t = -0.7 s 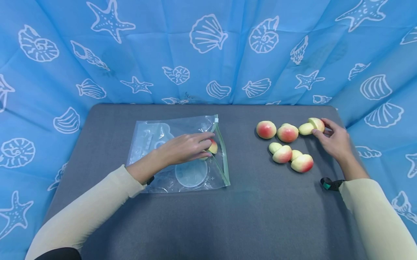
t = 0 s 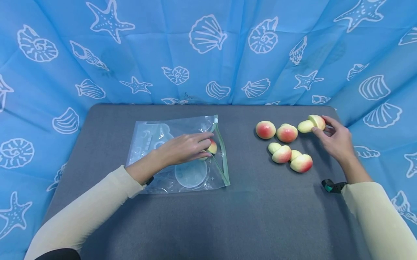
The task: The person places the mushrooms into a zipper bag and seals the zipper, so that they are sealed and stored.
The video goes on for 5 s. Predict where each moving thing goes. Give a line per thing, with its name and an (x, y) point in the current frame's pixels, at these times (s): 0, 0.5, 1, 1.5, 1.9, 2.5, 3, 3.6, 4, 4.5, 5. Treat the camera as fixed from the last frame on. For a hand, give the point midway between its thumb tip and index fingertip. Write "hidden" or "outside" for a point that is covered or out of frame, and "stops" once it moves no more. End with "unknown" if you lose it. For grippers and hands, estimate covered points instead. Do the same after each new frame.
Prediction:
yellow and red toy mushroom: (312, 124) (307, 122) (298, 122) (283, 127) (272, 131) (258, 137) (245, 146) (234, 151) (227, 157) (223, 161) (222, 161)
right hand: (322, 121) (316, 118) (306, 119) (291, 125) (280, 129) (265, 135) (253, 145) (241, 149) (233, 155) (229, 158) (228, 158)

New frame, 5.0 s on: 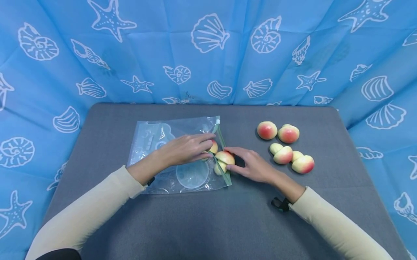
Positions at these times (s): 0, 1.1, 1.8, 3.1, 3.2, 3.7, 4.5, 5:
yellow and red toy mushroom: (223, 162) (216, 162) (207, 166) stops
right hand: (229, 158) (226, 157) (219, 159) (254, 146) (262, 144) (290, 136) (312, 146) (312, 156)

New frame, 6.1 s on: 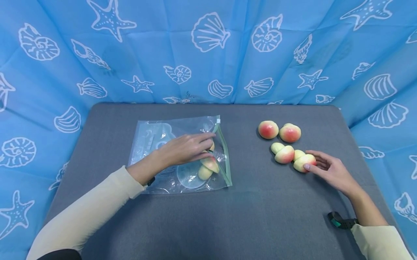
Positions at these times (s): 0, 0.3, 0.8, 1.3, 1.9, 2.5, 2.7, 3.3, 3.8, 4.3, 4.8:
yellow and red toy mushroom: (304, 162) (305, 160) (309, 153) (302, 146) (289, 143) (274, 143) (269, 143) (247, 145) (233, 150) (226, 152) (222, 152)
right hand: (311, 158) (313, 157) (317, 152) (310, 146) (296, 142) (280, 141) (275, 140) (251, 145) (237, 150) (230, 152) (224, 152)

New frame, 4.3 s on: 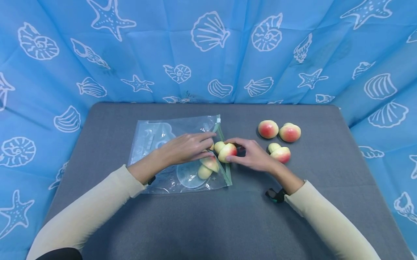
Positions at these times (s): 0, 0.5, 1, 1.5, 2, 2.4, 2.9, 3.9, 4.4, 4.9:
yellow and red toy mushroom: (225, 152) (222, 151) (219, 152) (220, 154) (219, 153) (216, 152) (213, 152) stops
right hand: (230, 151) (224, 152) (221, 152) (223, 153) (227, 152) (222, 150) (219, 149) (225, 149) (254, 147) (282, 147)

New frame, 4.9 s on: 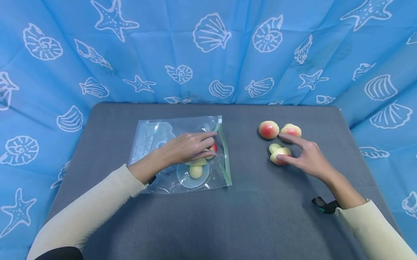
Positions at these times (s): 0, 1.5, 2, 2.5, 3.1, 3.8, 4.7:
yellow and red toy mushroom: (280, 154) (279, 154) (278, 154) (270, 153) (258, 151) (239, 157) (226, 163)
right hand: (283, 147) (284, 152) (283, 153) (275, 153) (262, 151) (244, 157) (229, 164)

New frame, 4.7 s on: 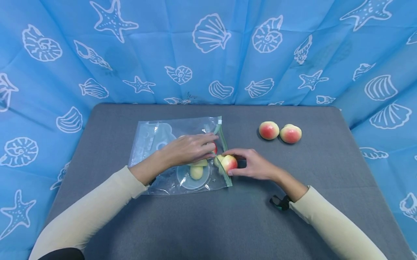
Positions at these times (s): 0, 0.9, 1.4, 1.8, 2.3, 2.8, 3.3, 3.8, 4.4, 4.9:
yellow and red toy mushroom: (226, 163) (226, 160) (220, 159) (218, 159) (215, 157) (213, 157) (211, 157) (209, 157) stops
right hand: (229, 164) (232, 159) (228, 160) (226, 159) (224, 156) (221, 155) (220, 154) (218, 154) (218, 153) (239, 143)

